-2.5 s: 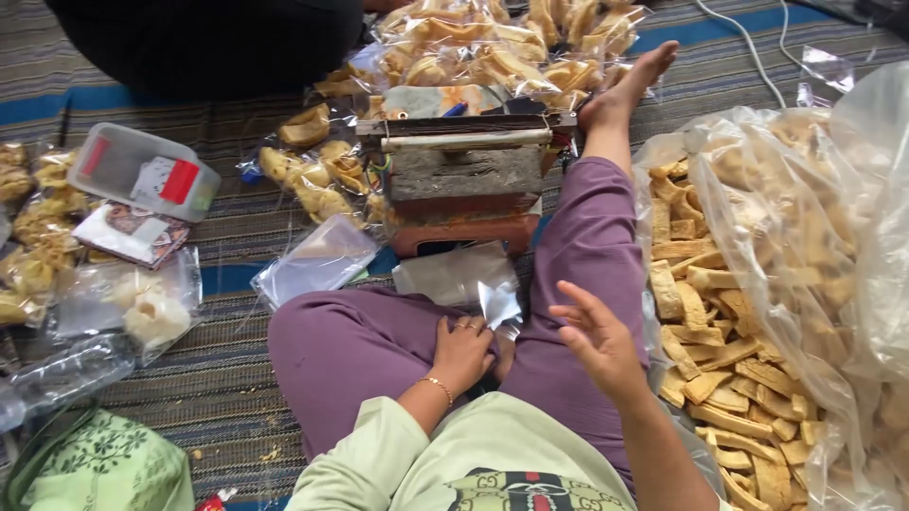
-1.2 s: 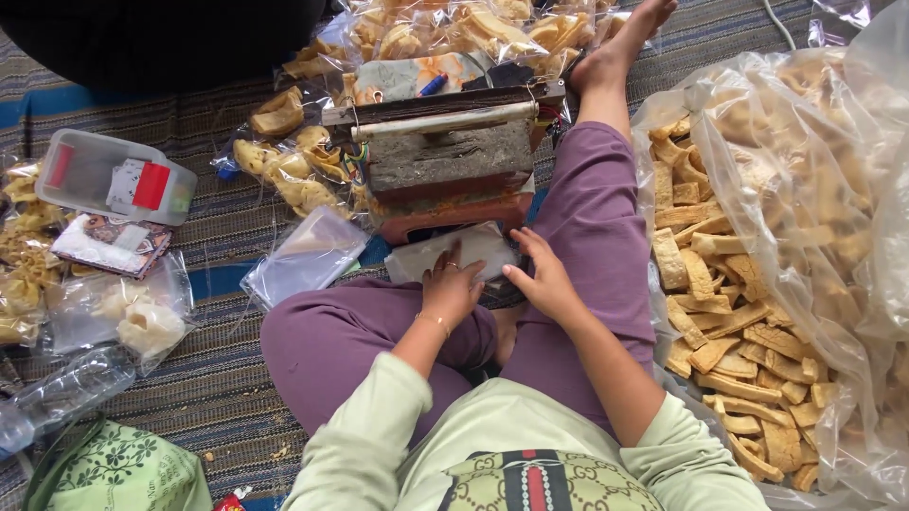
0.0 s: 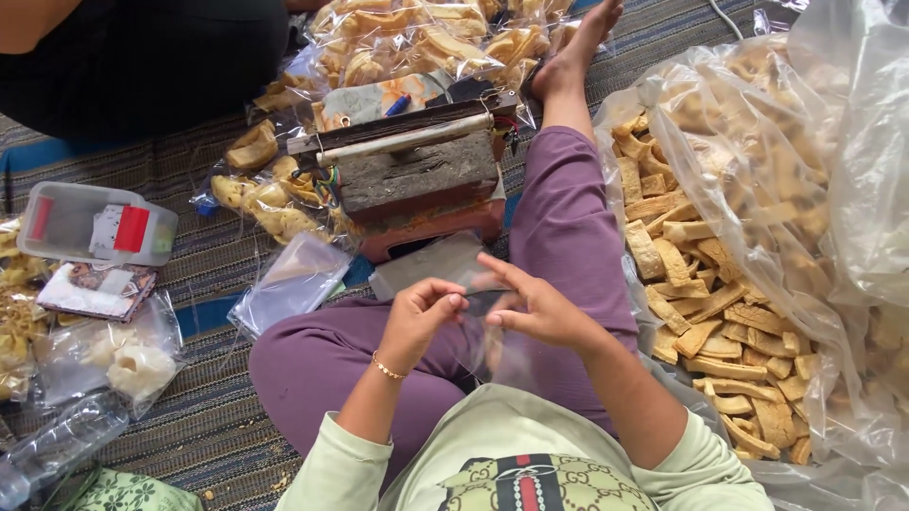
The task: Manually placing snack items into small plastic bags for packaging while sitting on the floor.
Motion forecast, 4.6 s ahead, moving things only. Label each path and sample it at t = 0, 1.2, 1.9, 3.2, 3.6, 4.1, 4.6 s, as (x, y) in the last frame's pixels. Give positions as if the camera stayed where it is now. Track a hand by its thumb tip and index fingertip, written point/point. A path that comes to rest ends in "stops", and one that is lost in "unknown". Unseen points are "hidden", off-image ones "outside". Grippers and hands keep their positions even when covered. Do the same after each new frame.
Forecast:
small clear plastic bag: (493, 338) (532, 348) (546, 276) (418, 335) (397, 288) (492, 335) (478, 352)
bunch of yellow cracker strips: hidden hidden hidden (669, 238) (668, 232) (574, 262) (503, 323)
left hand: (459, 297)/(462, 289) (515, 339)/(518, 348) (493, 332)/(500, 321) (381, 340)/(383, 313) (350, 324)/(342, 315) (482, 328)/(498, 314) (477, 331)/(482, 291)
right hand: (490, 324)/(479, 256) (638, 260)/(658, 224) (605, 238)/(603, 243) (666, 260)/(666, 249) (699, 259)/(696, 227) (579, 275)/(597, 230) (490, 339)/(491, 271)

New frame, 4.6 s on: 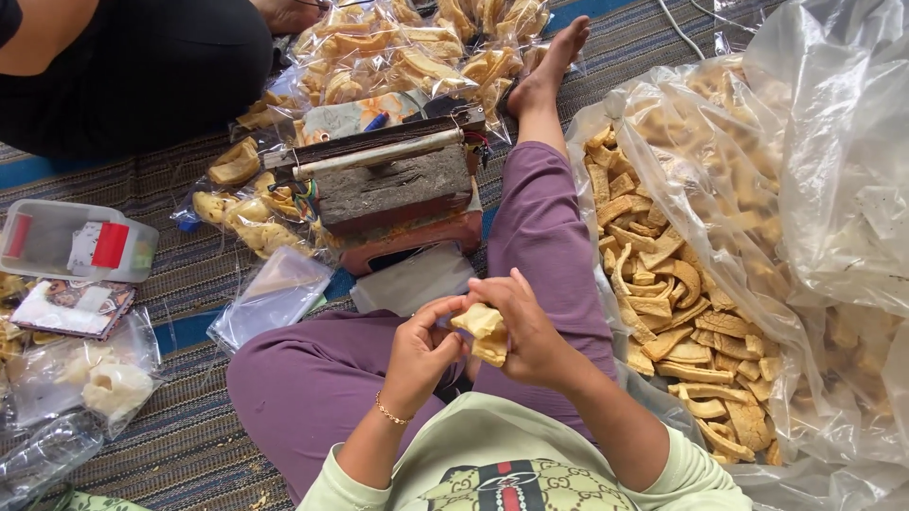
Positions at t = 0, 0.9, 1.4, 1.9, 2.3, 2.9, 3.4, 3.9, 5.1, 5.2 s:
small clear plastic bag: (460, 362) (464, 322) (469, 323) (463, 300) (474, 342) (466, 329) (460, 324) (468, 406) (453, 316) (454, 314)
bunch of yellow cracker strips: (483, 332) (463, 308) (467, 310) (462, 300) (462, 378) (452, 365) (455, 356) (475, 427) (463, 315) (463, 312)
flat yellow cracker strip: hidden (640, 234) (509, 314) (470, 287) (479, 313) (484, 291) (463, 298) (461, 398) (451, 328) (450, 325)
left hand: (459, 341)/(464, 301) (448, 321)/(445, 278) (458, 326)/(477, 280) (457, 317)/(471, 255) (480, 370)/(487, 299) (487, 353)/(485, 266) (483, 313)/(478, 254) (477, 377)/(480, 334) (422, 315)/(429, 279) (424, 307)/(424, 295)
right hand: (471, 349)/(470, 282) (651, 263)/(657, 245) (550, 304)/(525, 294) (463, 338)/(449, 300) (505, 317)/(492, 292) (506, 278)/(497, 270) (478, 280)/(476, 265) (485, 375)/(482, 366) (496, 287)/(493, 275) (492, 290)/(494, 282)

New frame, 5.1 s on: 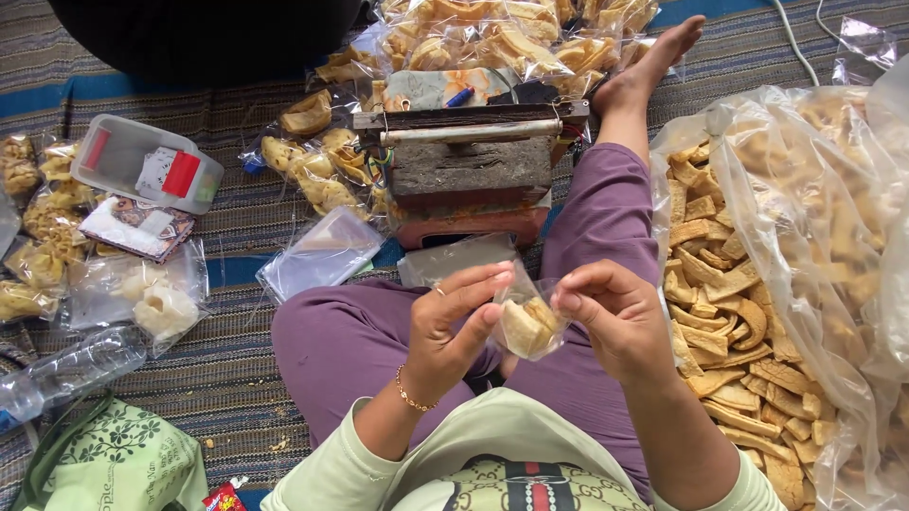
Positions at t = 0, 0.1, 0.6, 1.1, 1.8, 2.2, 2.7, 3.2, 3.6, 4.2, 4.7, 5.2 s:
small clear plastic bag: (524, 317) (526, 316) (505, 300) (494, 265) (487, 208) (487, 208) (495, 245) (494, 305) (477, 326) hidden hidden hidden
bunch of yellow cracker strips: (535, 318) (536, 316) (516, 297) (504, 263) (499, 216) (498, 216) (501, 242) (506, 303) (494, 329) hidden hidden hidden
flat yellow cracker strip: (520, 328) (521, 326) (494, 302) (487, 265) (481, 214) (480, 214) (490, 249) (479, 312) (472, 337) hidden hidden hidden
left hand: (501, 310)/(512, 275) (503, 303)/(504, 291) (461, 275)/(456, 276) (460, 258)/(468, 256) (446, 150)/(446, 152) (443, 150)/(443, 153) (486, 221)/(491, 219) (420, 257)/(429, 254) (475, 319)/(461, 275) (450, 293)/(433, 266) (431, 268)/(428, 241) (423, 260)/(423, 258)
right hand: (569, 296)/(569, 283) (567, 299)/(571, 291) (555, 286)/(562, 283) (537, 266)/(528, 265) (524, 143)/(525, 147) (521, 141)/(524, 142) (489, 212)/(489, 200) (496, 368)/(507, 311) (488, 373)/(485, 335) (665, 268)/(661, 243) (689, 286)/(707, 266) (697, 286)/(707, 286)

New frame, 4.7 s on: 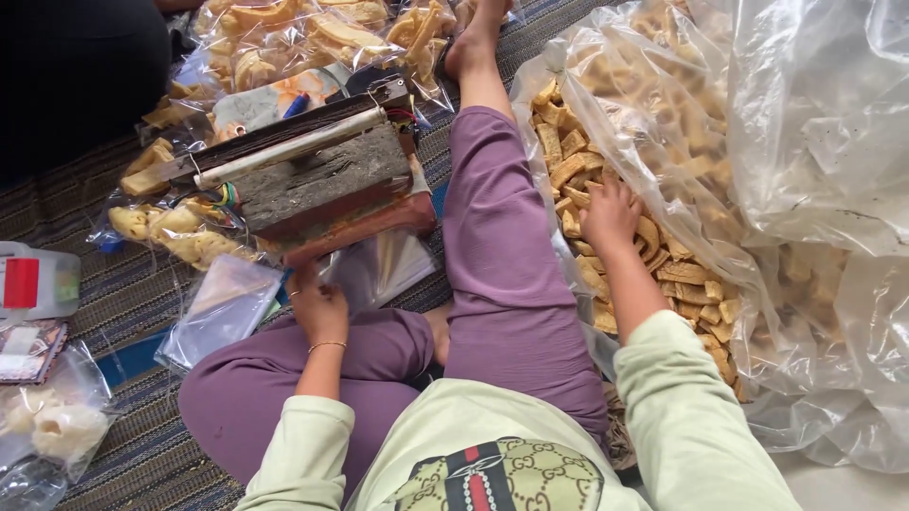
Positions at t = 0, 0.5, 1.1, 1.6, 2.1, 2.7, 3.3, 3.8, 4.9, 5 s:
small clear plastic bag: (355, 277) (353, 282) (348, 286) (508, 351) (503, 364) (345, 326) (386, 370) (390, 381) (428, 368) (424, 363)
bunch of yellow cracker strips: hidden hidden hidden (554, 185) (580, 197) (565, 223) (422, 393) (437, 349) (427, 365) (421, 356)
left hand: (333, 291)/(318, 267) (325, 286)/(323, 284) (311, 288)/(312, 286) (495, 345)/(500, 341) (451, 342)/(447, 303) (320, 324)/(317, 318) (375, 374)/(378, 364) (375, 365)/(373, 331) (422, 383)/(438, 332) (416, 376)/(426, 325)
right hand: (583, 213)/(592, 189) (587, 211)/(596, 208) (573, 201)/(583, 197) (552, 205)/(566, 197) (579, 228)/(590, 226) (594, 230)/(601, 205) (458, 373)/(421, 362) (455, 338)/(439, 321) (437, 383)/(432, 338) (432, 379)/(421, 342)

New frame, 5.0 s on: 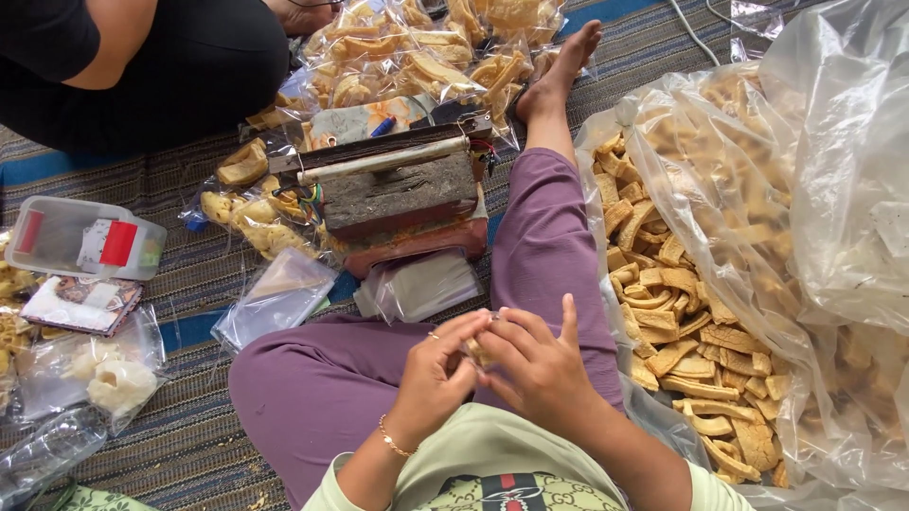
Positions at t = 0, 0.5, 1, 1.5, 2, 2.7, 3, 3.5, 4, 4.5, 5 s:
small clear plastic bag: (479, 358) (510, 380) (490, 362) (522, 374) (517, 333) (504, 356) (498, 384) (476, 353) (470, 334) (450, 351) (432, 305)
bunch of yellow cracker strips: (477, 351) (500, 399) (485, 382) (507, 385) (503, 344) (488, 381) (492, 409) (478, 386) (474, 345) (454, 362) (433, 309)
curved yellow cracker strip: hidden hidden hidden (606, 287) (550, 289) (507, 324) (497, 356) (478, 343) (469, 328) (445, 339) (431, 298)
left hand: (469, 368)/(489, 323) (504, 416)/(520, 382) (475, 386)/(492, 345) (501, 412)/(513, 358) (493, 368)/(500, 305) (506, 385)/(509, 307) (500, 388)/(516, 327) (477, 375)/(480, 294) (442, 328)/(439, 320) (403, 321)/(397, 324) (392, 306)/(397, 306)
right hand: (482, 376)/(480, 337) (556, 334)/(544, 308) (681, 295)/(677, 284) (614, 292)/(620, 270) (590, 283)/(575, 265) (542, 315)/(536, 302) (523, 329)/(531, 335) (531, 314)/(514, 284) (523, 317)/(521, 308) (502, 310)/(506, 306) (470, 300)/(456, 302)

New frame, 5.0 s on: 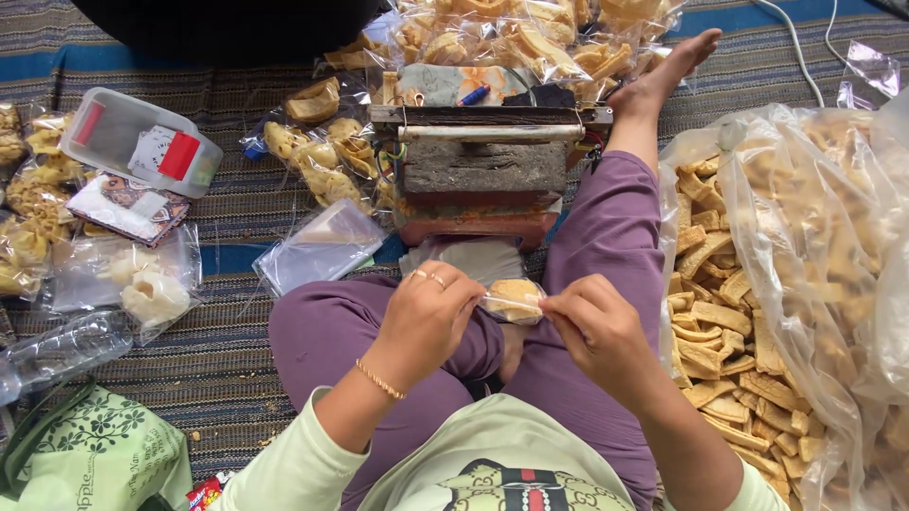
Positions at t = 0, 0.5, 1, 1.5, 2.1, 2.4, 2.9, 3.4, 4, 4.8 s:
small clear plastic bag: (514, 301) (509, 208) (505, 206) (502, 242) (502, 326) (507, 373) (632, 76) hidden hidden hidden
bunch of yellow cracker strips: (514, 305) (514, 223) (512, 220) (501, 251) (504, 340) (523, 382) (631, 85) hidden hidden hidden
curved yellow cracker strip: (514, 294) (496, 193) (492, 189) (504, 225) (498, 306) (525, 368) (629, 66) hidden hidden hidden
small clear plastic bag: hidden hidden hidden hidden hidden hidden hidden (456, 254) (524, 311) (576, 403)
left hand: (473, 291)/(478, 293) (475, 155)/(475, 158) (466, 151)/(464, 152) (487, 208)/(489, 207) (439, 283)/(441, 287) (525, 397)/(518, 340) (488, 281)/(487, 254) (469, 277)/(459, 258) (478, 292)/(484, 275) (550, 372)/(538, 328)
right hand: (552, 305)/(540, 305) (551, 152)/(549, 147) (545, 147)/(548, 150) (539, 191)/(549, 171) (559, 337)/(542, 292) (516, 390)/(513, 344) (663, 259)/(634, 203) (676, 356)/(710, 333) (682, 345)/(702, 319) (816, 335)/(827, 335)

